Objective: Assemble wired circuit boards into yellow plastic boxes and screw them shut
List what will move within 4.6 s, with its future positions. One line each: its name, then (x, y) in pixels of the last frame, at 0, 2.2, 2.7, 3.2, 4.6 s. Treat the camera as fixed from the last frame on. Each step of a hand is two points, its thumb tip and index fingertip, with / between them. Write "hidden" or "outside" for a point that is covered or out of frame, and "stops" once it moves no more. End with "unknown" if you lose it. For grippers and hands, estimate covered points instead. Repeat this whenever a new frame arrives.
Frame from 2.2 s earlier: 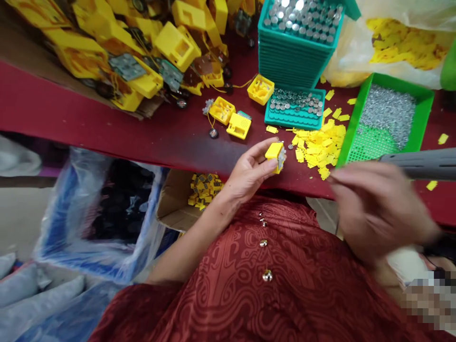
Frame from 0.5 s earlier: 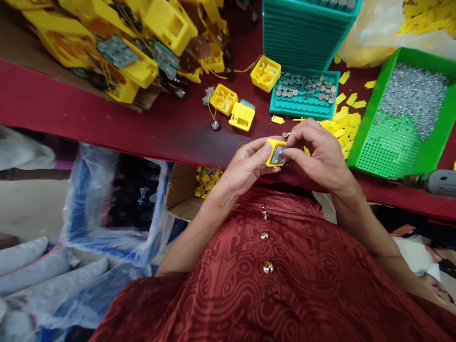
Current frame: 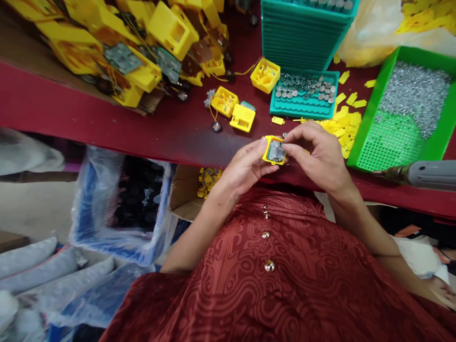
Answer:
yellow plastic box: (274, 151) (312, 169) (312, 172) (307, 167) (351, 161)
wired circuit board with gray buttons: (276, 152) (312, 169) (314, 172) (309, 167) (351, 172)
gray electric screwdriver: (430, 174) hidden hidden outside outside
left hand: (276, 134)/(281, 143) (307, 157)/(317, 161) (311, 158)/(317, 162) (304, 153)/(311, 160) (382, 160)/(364, 151)

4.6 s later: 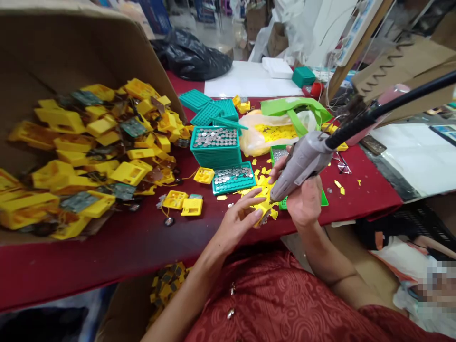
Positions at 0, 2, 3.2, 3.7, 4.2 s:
yellow plastic box: (262, 211) (230, 218) (228, 224) (228, 227) (228, 229)
wired circuit board with gray buttons: (265, 218) (232, 218) (232, 232) (235, 237) (232, 239)
gray electric screwdriver: (303, 163) (301, 200) stops
left hand: (269, 206)/(271, 201) (224, 211)/(232, 206) (226, 220)/(230, 210) (228, 227)/(230, 214) (229, 235)/(234, 215)
right hand: (306, 177)/(285, 163) (265, 240)/(261, 235) (236, 231)/(233, 235) (240, 235)/(235, 242) (240, 232)/(236, 243)

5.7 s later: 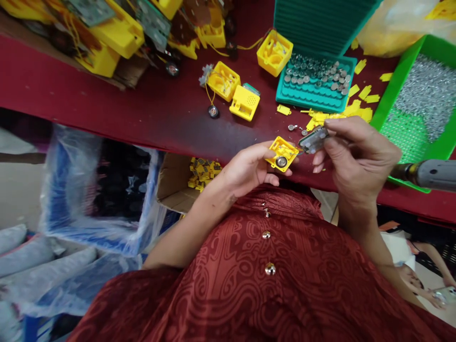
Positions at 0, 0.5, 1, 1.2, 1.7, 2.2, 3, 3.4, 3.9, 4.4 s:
yellow plastic box: (282, 154) (284, 155) (281, 149) (279, 146) (284, 154) (285, 153) (283, 160) (277, 156) (268, 143) (278, 144)
wired circuit board with gray buttons: (313, 140) (308, 144) (311, 121) (300, 127) (293, 138) (301, 125) (291, 131) (291, 115) (257, 158) (277, 165)
left hand: (280, 155)/(291, 149) (285, 164)/(292, 152) (284, 158)/(289, 147) (275, 136)/(283, 145) (284, 160)/(291, 149) (291, 165)/(296, 152) (283, 152)/(299, 148) (278, 159)/(286, 146) (267, 131)/(268, 144) (288, 145)/(293, 139)
right hand: (320, 137)/(317, 127) (318, 131)/(303, 129) (317, 115)/(303, 110) (305, 127)/(295, 124) (305, 140)/(293, 142) (312, 123)/(308, 117) (295, 87)/(285, 138) (280, 113)/(285, 105) (265, 160)/(259, 163) (286, 167)/(279, 170)

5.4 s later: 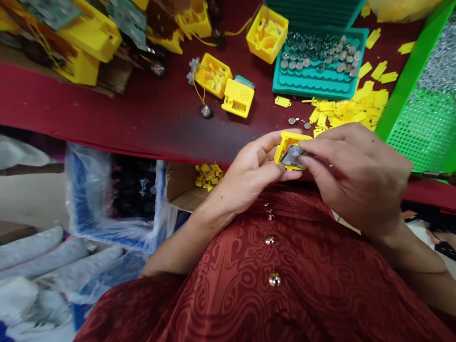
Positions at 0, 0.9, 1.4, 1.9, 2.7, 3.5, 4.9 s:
yellow plastic box: (291, 151) (298, 152) (314, 148) (326, 157) (343, 151) (337, 150) (330, 165)
wired circuit board with gray buttons: (294, 156) (298, 153) (314, 148) (326, 157) (343, 151) (337, 150) (330, 165)
left hand: (300, 169)/(304, 137) (307, 151)/(308, 135) (319, 147)/(321, 133) (342, 157)/(333, 143) (374, 150)/(342, 138) (358, 147)/(338, 137) (336, 165)/(345, 156)

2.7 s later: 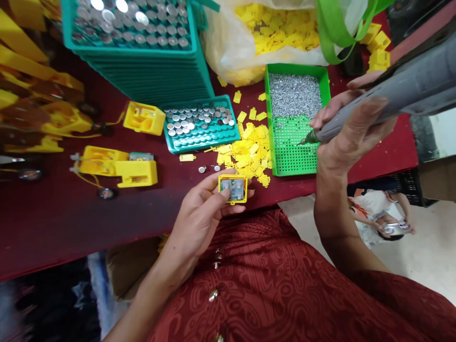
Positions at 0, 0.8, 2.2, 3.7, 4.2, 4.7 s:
yellow plastic box: (233, 189) (233, 188) (243, 196) (246, 186) (212, 199) (181, 202)
wired circuit board with gray buttons: (233, 189) (233, 188) (243, 196) (248, 186) (209, 198) hidden
gray electric screwdriver: (392, 95) (375, 98) hidden hidden (301, 176) (301, 176)
left hand: (246, 184)/(236, 174) (241, 182)/(235, 174) (245, 196)/(252, 184) (246, 188)/(254, 175) (211, 198)/(219, 178) (165, 189)/(189, 194)

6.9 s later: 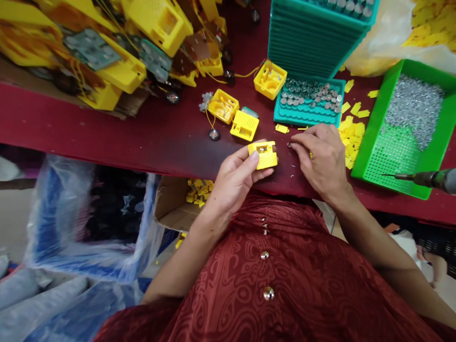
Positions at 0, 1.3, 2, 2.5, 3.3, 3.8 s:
yellow plastic box: (263, 155) (266, 157) (263, 160) (271, 157) (276, 157) (276, 155)
silver button cell battery: (261, 149) hidden (261, 154) (268, 150) (273, 151) hidden
silver button cell battery: (290, 144) (270, 156) (292, 154) (302, 149) (290, 151) (278, 152)
left hand: (270, 151)/(270, 144) (274, 160)/(272, 142) (271, 156)/(271, 148) (277, 152)/(277, 145) (278, 152)/(279, 144) (282, 155)/(281, 142)
right hand: (290, 142)/(288, 142) (269, 157)/(267, 159) (286, 153)/(284, 147) (298, 150)/(299, 143) (287, 149)/(289, 151) (280, 153)/(281, 158)

